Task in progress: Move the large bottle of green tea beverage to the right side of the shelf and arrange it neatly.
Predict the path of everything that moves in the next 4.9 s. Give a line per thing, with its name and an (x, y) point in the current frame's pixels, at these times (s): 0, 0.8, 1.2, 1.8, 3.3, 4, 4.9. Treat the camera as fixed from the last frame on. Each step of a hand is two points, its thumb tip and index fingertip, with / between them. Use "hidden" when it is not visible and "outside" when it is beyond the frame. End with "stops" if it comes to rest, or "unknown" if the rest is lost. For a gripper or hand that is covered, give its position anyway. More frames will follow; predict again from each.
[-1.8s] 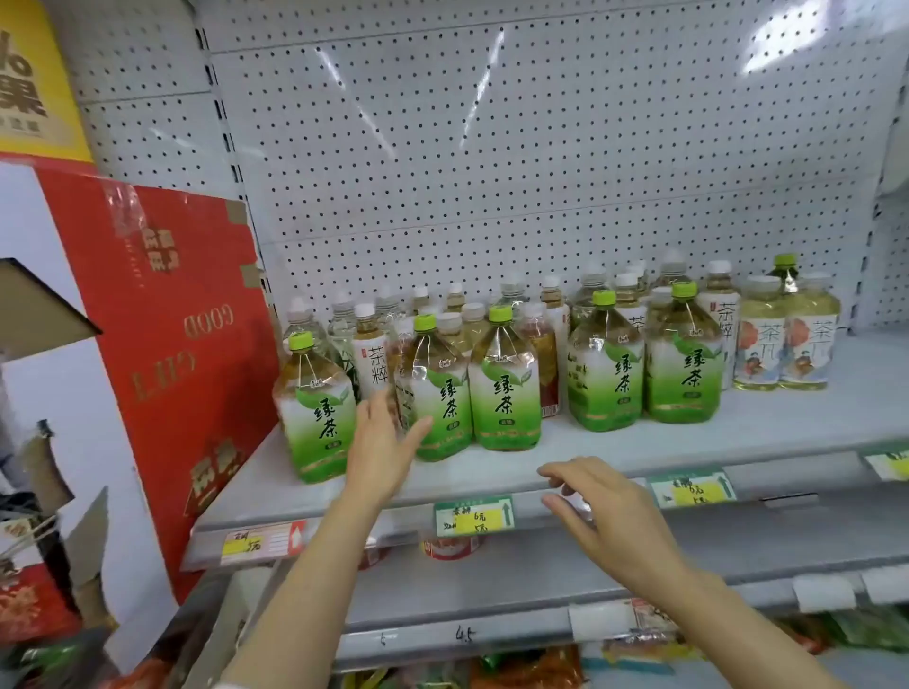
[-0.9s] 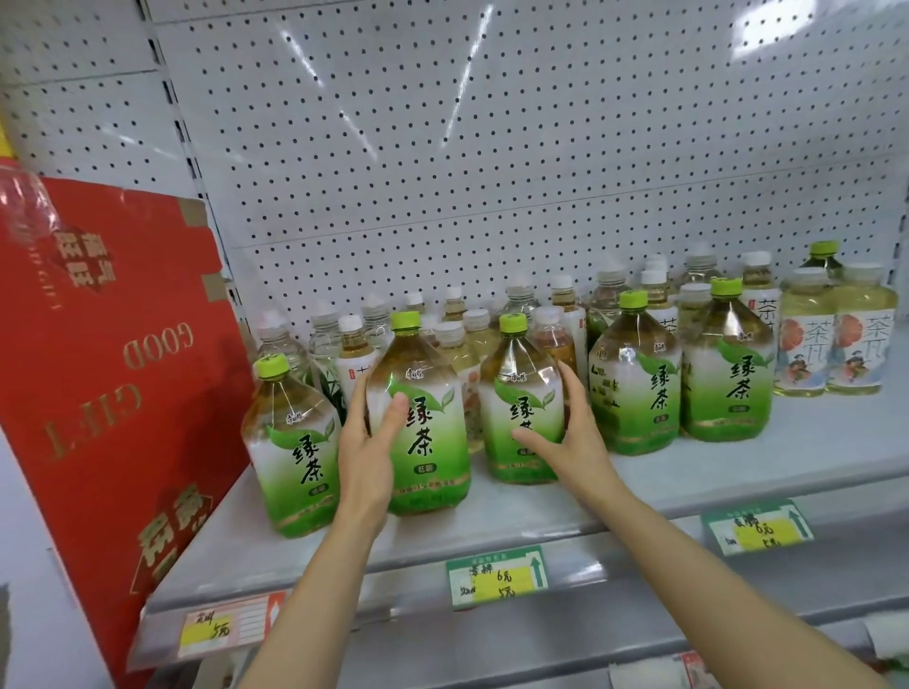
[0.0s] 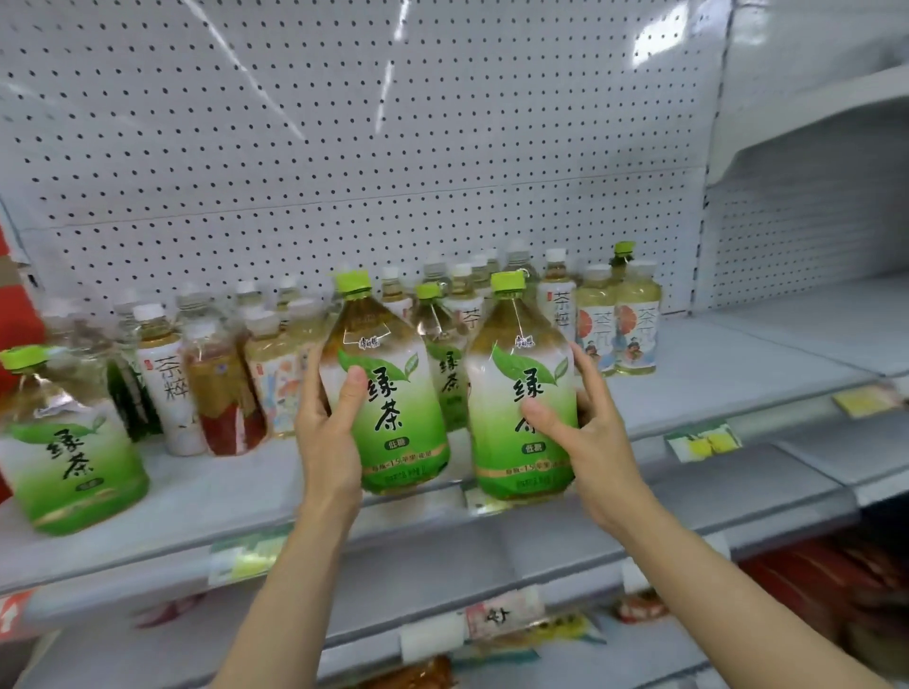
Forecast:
large green tea bottle: (381, 391) (692, 339) (776, 321) (764, 307) (723, 280) stops
large green tea bottle: (521, 395) (848, 386) outside outside (758, 288) (761, 286) (759, 264)
large green tea bottle: (622, 264) (622, 264) (622, 264) (622, 264) (652, 306) (713, 307) (814, 295)
left hand: (363, 361)/(328, 336) (695, 307)/(647, 279) (782, 293)/(724, 273) (779, 282)/(714, 277) (673, 241)/(646, 230) (721, 257)/(692, 260) (807, 293)/(781, 246)
right hand: (519, 406)/(560, 338) (847, 399)/(885, 350) outside outside (760, 299)/(775, 261) (762, 300)/(780, 252) (812, 305)/(811, 262)

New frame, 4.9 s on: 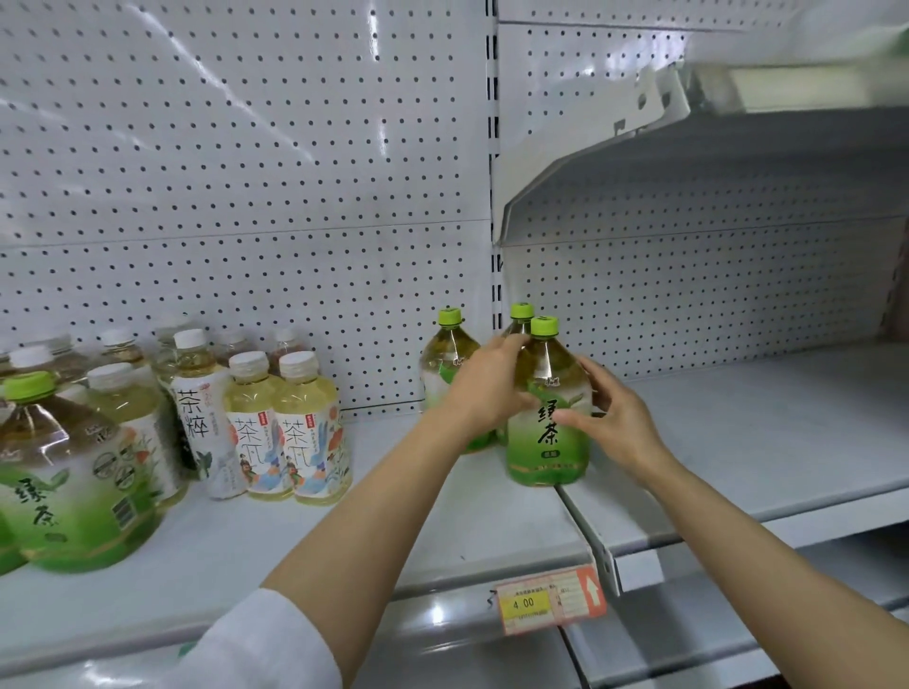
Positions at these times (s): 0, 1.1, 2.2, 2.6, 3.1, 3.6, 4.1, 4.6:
large green tea bottle: (547, 408) (525, 385) stops
large green tea bottle: outside outside outside (2, 534) (401, 438) (449, 419) (457, 419) (457, 420)
large green tea bottle: (67, 479) (67, 479) (61, 510) (277, 493) (494, 461) (558, 446) stops
left hand: (537, 405)/(523, 333) (127, 536)/(104, 500) outside (186, 508)/(167, 428) (441, 435)/(400, 385) (471, 416)/(428, 371) (468, 419)/(426, 373) (467, 426)/(428, 371)
right hand: (551, 419)/(566, 357) (284, 537)/(297, 481) (43, 535)/(122, 422) (273, 517)/(327, 399) (493, 494)/(526, 378) (564, 471)/(582, 380) (567, 470)/(571, 397) (559, 466)/(578, 396)

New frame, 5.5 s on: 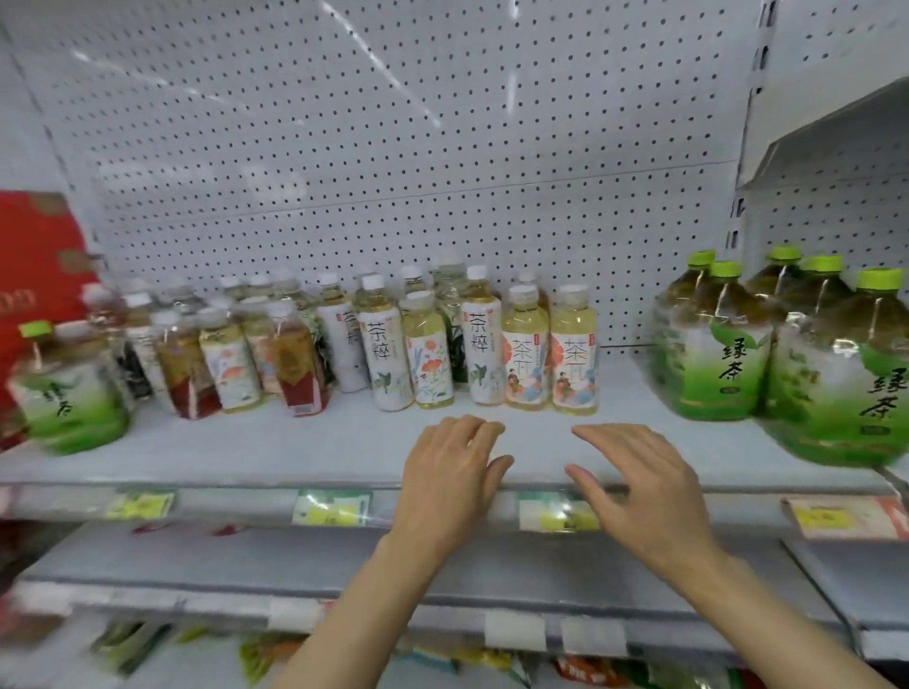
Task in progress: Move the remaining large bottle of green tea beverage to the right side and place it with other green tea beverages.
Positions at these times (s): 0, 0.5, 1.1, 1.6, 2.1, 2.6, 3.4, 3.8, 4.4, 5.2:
large green tea bottle: (65, 393) (65, 393) (65, 393) (55, 394) (123, 393) (218, 381) (357, 429) (509, 481) (712, 441) (714, 383)
small yellow tea bottle with grapefruit label: (229, 362) (229, 362) (229, 362) (229, 362) (229, 362) (220, 367) (291, 375) (436, 380) (548, 368) (541, 368)
left hand: (504, 453)/(492, 433) (257, 508)/(248, 483) (79, 428)/(19, 409) (61, 399)/(52, 380) (122, 386)/(140, 371) (216, 344)/(189, 304) (290, 364)/(284, 334) (453, 365)/(413, 325) (598, 347)/(530, 323) (732, 448)/(669, 341)
right hand: (573, 462)/(578, 431) (296, 480)/(310, 454) (182, 446)/(187, 419) (90, 431)/(115, 382) (95, 406)/(156, 348) (190, 391)/(250, 356) (316, 440)/(399, 395) (480, 505)/(553, 443) (689, 461)/(763, 407) (727, 409)/(747, 358)

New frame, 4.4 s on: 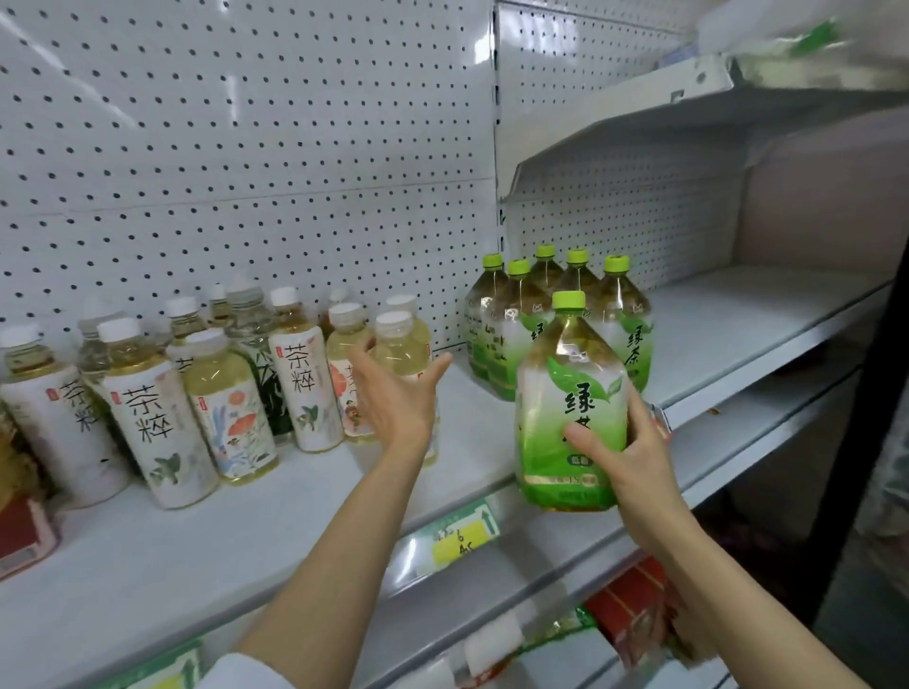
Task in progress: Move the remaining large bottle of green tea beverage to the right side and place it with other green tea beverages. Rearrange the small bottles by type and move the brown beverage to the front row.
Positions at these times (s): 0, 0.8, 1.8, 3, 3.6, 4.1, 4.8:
large green tea bottle: (572, 409) (539, 362) (550, 340) stops
small brown drink bottle with gold and red label: hidden (376, 296) (376, 296) (340, 314) (353, 249) (404, 214) (392, 224)
small brown drink bottle with gold and red label: hidden hidden hidden hidden hidden (288, 304) (221, 179)
left hand: (452, 350)/(373, 340) (572, 410)/(504, 332) (463, 333)/(426, 307) (350, 300)/(341, 283) (345, 173)/(335, 172) (306, 303)/(287, 294) (152, 82)/(161, 78)
right hand: (564, 432)/(597, 370) (565, 379)/(561, 334) (549, 376)/(542, 329) (389, 376)/(413, 333) (364, 245)/(405, 195) (380, 212)/(411, 174) (375, 237)/(404, 194)

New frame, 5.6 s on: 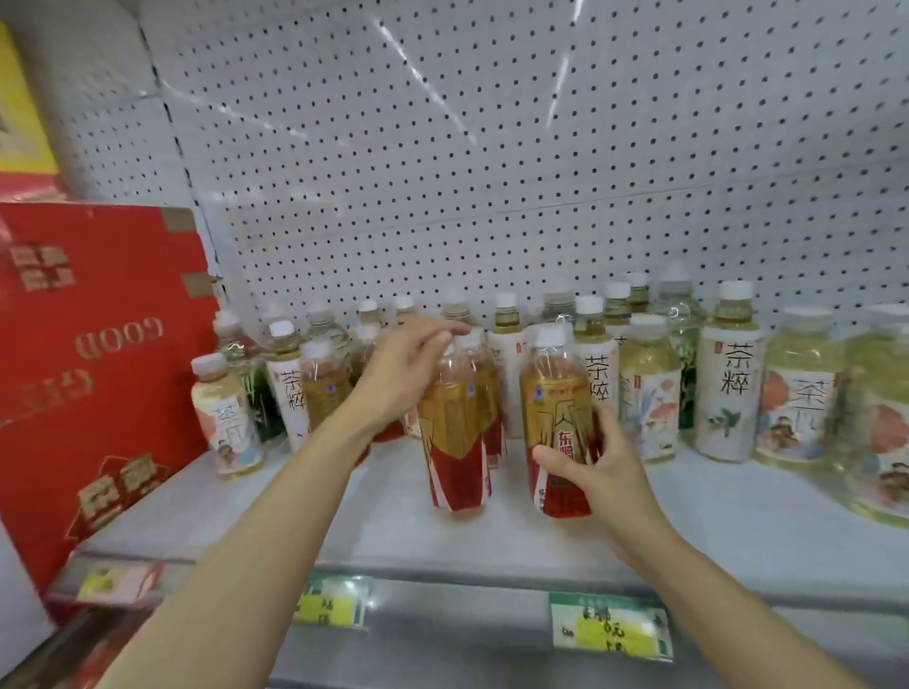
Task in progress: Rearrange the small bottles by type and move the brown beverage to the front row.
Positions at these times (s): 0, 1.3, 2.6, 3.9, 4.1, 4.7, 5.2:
small brown drink bottle with gold and red label: (558, 423) (568, 440) (588, 455) stops
small brown drink bottle with gold and red label: (454, 426) (496, 432) (516, 441) stops
slim white-label tea bottle: (595, 362) (595, 362) (572, 335) (303, 309) (275, 365) (278, 430) (338, 420)
slim white-label tea bottle: (616, 315) (616, 315) (616, 315) (536, 184) (415, 294) (320, 432) (357, 421)
left hand: (442, 333)/(465, 328) (522, 456)/(492, 386) (580, 287)/(578, 278) (249, 184)/(272, 177) (229, 250)/(250, 241) (271, 333)/(292, 328) (331, 336)/(349, 327)
right hand: (530, 446)/(568, 389) (532, 475)/(575, 401) (638, 311)/(648, 286) outside/(570, 16) (427, 143)/(421, 135) (335, 330)/(337, 317) (369, 337)/(382, 325)

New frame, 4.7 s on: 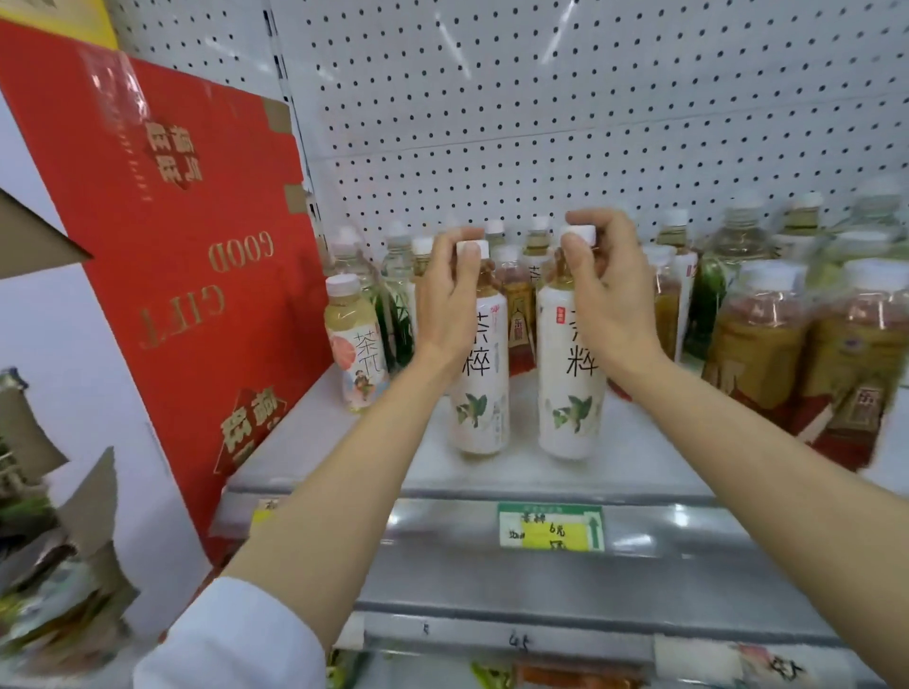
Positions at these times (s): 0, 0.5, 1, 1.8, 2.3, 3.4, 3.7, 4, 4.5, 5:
slim white-label tea bottle: (479, 352) (522, 340) (595, 342) stops
slim white-label tea bottle: (571, 348) (580, 340) (584, 334) (605, 304) (605, 304) (605, 304) (605, 304) (605, 304) (605, 304) hidden
small brown drink bottle with gold and red label: (521, 328) (521, 328) (476, 342) (474, 363) (559, 385) outside outside outside (871, 349) (868, 351)
small brown drink bottle with gold and red label: (516, 313) (516, 313) (516, 313) (516, 313) (516, 313) (619, 314) (668, 315) (672, 374) (668, 375) (641, 387)
left hand: (472, 241)/(487, 236) (527, 248)/(536, 241) (478, 249)/(471, 259) (494, 270)/(466, 280) (494, 159)/(515, 216) unknown
right hand: (571, 233)/(568, 219) (585, 247)/(588, 235) (587, 255)/(593, 232) (544, 290)/(555, 256) (533, 374)/(584, 280) unknown

